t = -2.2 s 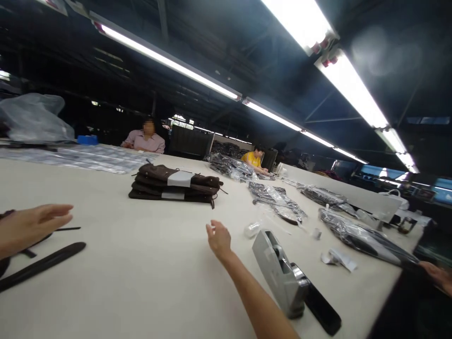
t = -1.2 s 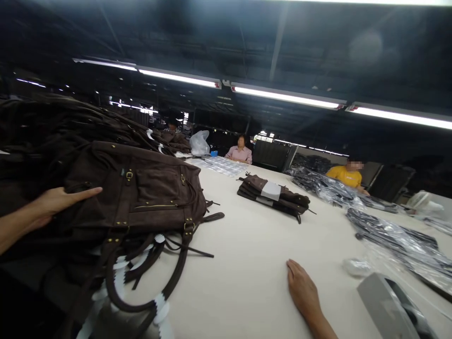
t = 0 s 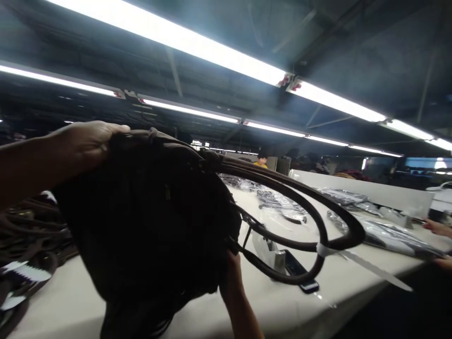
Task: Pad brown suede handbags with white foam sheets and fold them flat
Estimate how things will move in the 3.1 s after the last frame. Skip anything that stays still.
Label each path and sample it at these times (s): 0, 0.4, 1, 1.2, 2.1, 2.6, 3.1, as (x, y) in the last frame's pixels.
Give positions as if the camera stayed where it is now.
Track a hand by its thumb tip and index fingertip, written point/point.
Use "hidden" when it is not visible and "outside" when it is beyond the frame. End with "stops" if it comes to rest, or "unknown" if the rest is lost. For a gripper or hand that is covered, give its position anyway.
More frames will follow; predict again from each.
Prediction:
brown suede handbag: (152, 226) (139, 274) (137, 312) (132, 321) (124, 319) (122, 322) (138, 314)
right hand: (223, 244)/(215, 240) (226, 227)/(228, 226) (213, 289)/(215, 273) (216, 291)/(217, 274) (210, 287)/(227, 270) (216, 277)/(223, 263) (219, 256)/(220, 253)

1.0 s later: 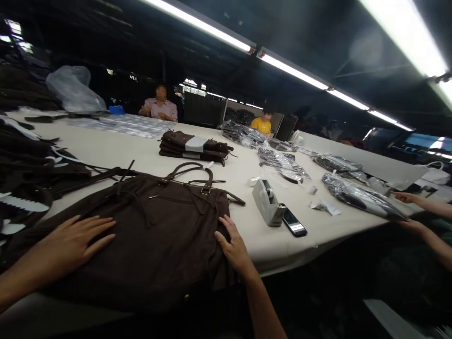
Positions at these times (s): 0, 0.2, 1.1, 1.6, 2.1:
brown suede handbag: (145, 240) (142, 246) (134, 244) (133, 245) (146, 242)
left hand: (111, 244)/(120, 230) (127, 253)/(141, 234) (176, 224)/(175, 208) (175, 226)/(176, 212) (139, 329)/(164, 262)
right hand: (217, 232)/(218, 219) (219, 234)/(220, 220) (214, 230)/(228, 217) (219, 223)/(224, 211) (224, 207)/(224, 204)

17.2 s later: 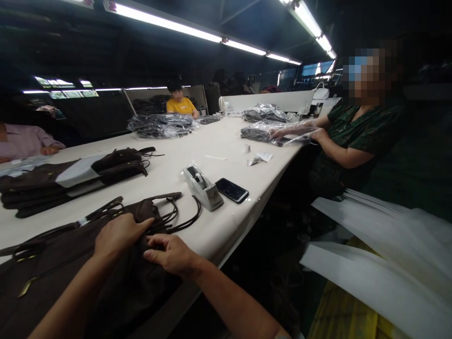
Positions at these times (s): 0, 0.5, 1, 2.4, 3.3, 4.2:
brown suede handbag: (60, 282) (51, 282) (47, 288) (87, 250) (63, 277) (51, 279)
left hand: (154, 218)/(137, 226) (136, 225)/(130, 218) (136, 225)/(134, 214) unknown
right hand: (138, 255)/(145, 254) (157, 228)/(148, 226) (144, 227)/(135, 228) (143, 217)/(143, 211) (161, 219)/(151, 212) (127, 186)/(107, 179)

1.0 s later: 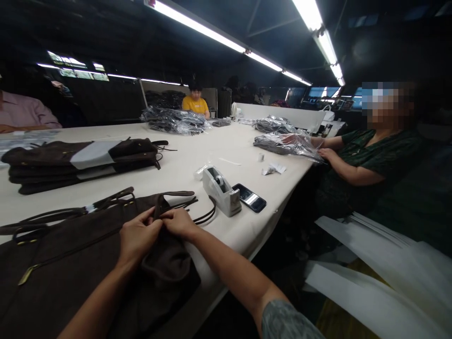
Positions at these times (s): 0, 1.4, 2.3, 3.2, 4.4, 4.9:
brown suede handbag: (64, 278) (101, 240) (83, 268) (76, 268) (140, 242) (79, 271)
right hand: (162, 223)/(153, 223) (159, 212)/(159, 206) (180, 216)/(170, 208) (157, 178)/(139, 168) (170, 234)/(170, 237) (173, 283)/(184, 263)

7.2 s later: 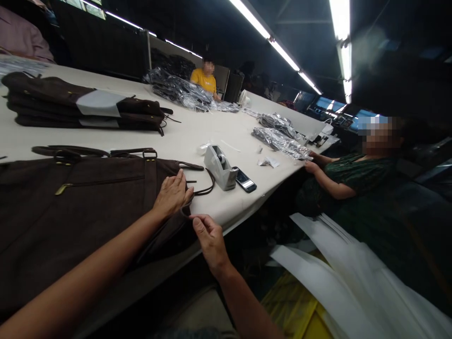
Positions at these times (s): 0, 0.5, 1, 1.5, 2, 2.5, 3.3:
brown suede handbag: (64, 226) (75, 220) (89, 216) (81, 216) (57, 233) (7, 244) (70, 248)
left hand: (192, 189)/(184, 175) (193, 192)/(184, 177) (197, 203)/(185, 184) (195, 202)/(185, 185) (196, 199)/(188, 186) unknown
right hand: (194, 220)/(189, 220) (192, 236)/(189, 222) (196, 223)/(195, 223) (181, 242)/(185, 215) (193, 234)/(190, 213) (169, 188)/(168, 180) (162, 219)/(164, 202)

